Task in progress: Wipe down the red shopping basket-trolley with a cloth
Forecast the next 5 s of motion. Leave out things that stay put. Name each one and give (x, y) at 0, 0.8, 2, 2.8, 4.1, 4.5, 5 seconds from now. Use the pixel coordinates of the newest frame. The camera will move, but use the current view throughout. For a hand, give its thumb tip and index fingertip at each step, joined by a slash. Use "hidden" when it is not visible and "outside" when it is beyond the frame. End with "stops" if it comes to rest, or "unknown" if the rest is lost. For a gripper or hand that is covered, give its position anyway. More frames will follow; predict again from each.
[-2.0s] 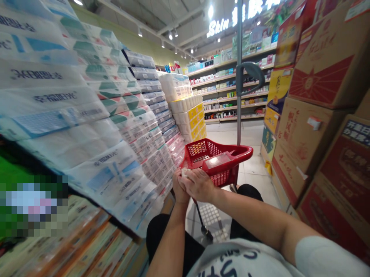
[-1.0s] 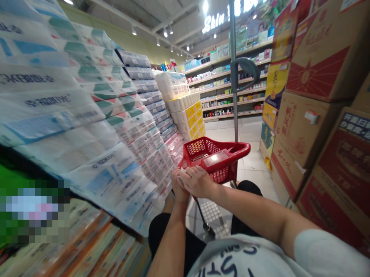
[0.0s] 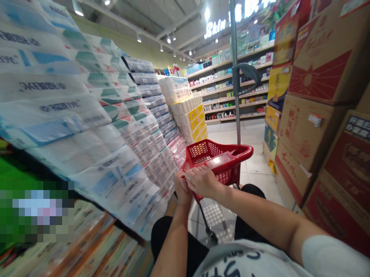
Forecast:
red shopping basket-trolley: (213, 163) (212, 165) (211, 166) (207, 166) (205, 165) stops
small white cloth: (187, 177) (189, 172) (192, 178) hidden (194, 166) (194, 170) (196, 169)
left hand: (183, 180)/(186, 175) (182, 181)/(187, 178) (188, 177)/(192, 182) (185, 176)/(190, 181) stops
right hand: (188, 180)/(188, 175) (190, 172)/(193, 173) (194, 181)/(194, 179) (193, 174)/(193, 175) (194, 171)/(195, 174) (196, 175)/(194, 175) (198, 173)/(196, 174)

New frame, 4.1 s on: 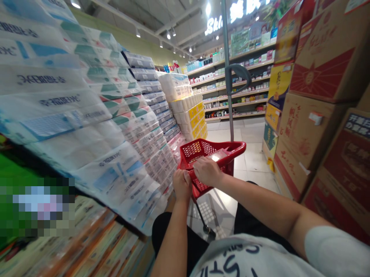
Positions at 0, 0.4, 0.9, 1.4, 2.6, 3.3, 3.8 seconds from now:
small white cloth: (195, 163) (196, 168) (197, 167) (198, 164) (203, 161) (206, 159) (206, 159)
right hand: (195, 169)/(197, 171) (198, 172)/(195, 172) (199, 170)/(197, 171) (201, 168)/(199, 168) (203, 161)/(203, 164) (207, 164)/(205, 163) (207, 163)/(205, 162)

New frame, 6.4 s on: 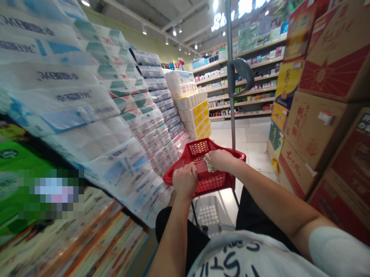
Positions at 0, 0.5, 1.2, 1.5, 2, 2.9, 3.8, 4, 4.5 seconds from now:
red shopping basket-trolley: (205, 165) (209, 164) (213, 163) (213, 163) (213, 163) (212, 162) (207, 160) stops
small white cloth: (208, 164) (204, 162) (207, 158) (207, 160) (208, 160) (207, 159) (209, 153) stops
left hand: (194, 166)/(193, 163) (197, 164)/(197, 160) (199, 162)/(200, 159) (199, 162)/(200, 159) (200, 162)/(201, 159) (201, 161)/(200, 157) (197, 158)/(197, 154) stops
right hand: (208, 160)/(208, 159) (203, 161)/(206, 162) (207, 155)/(210, 159) (208, 162)/(209, 162) (208, 161)/(209, 161) (210, 163)/(207, 160) (209, 154)/(210, 154) stops

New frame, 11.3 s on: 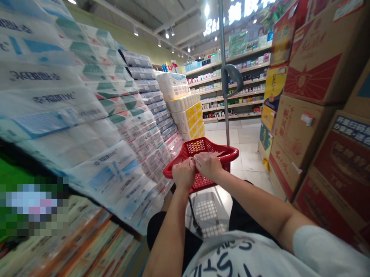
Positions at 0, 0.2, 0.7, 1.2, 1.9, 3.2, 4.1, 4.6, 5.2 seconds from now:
small white cloth: (195, 159) (196, 164) (194, 161) (195, 162) (196, 159) (199, 156) (203, 156) (207, 156) (210, 157)
right hand: (196, 161)/(196, 161) (198, 166)/(195, 163) (196, 165)/(194, 163) (196, 163)/(195, 163) (198, 162)/(196, 160) (200, 159)/(198, 157) (205, 159)/(202, 155) (208, 159)/(206, 154) (212, 160)/(209, 157)

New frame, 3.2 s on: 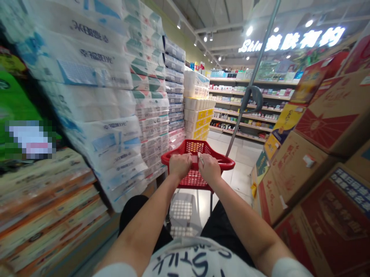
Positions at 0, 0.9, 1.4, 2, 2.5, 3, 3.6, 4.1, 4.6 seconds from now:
small white cloth: (200, 157) (204, 158) (207, 159) (210, 161) (211, 161) (211, 161) (212, 163) (213, 163) (216, 162)
right hand: (200, 160)/(199, 157) (204, 161)/(202, 157) (208, 162)/(206, 157) (211, 165)/(209, 161) (211, 164)/(210, 161) (211, 164)/(210, 161) (213, 160)/(213, 164) (213, 159)/(214, 164) (216, 163)/(216, 164)

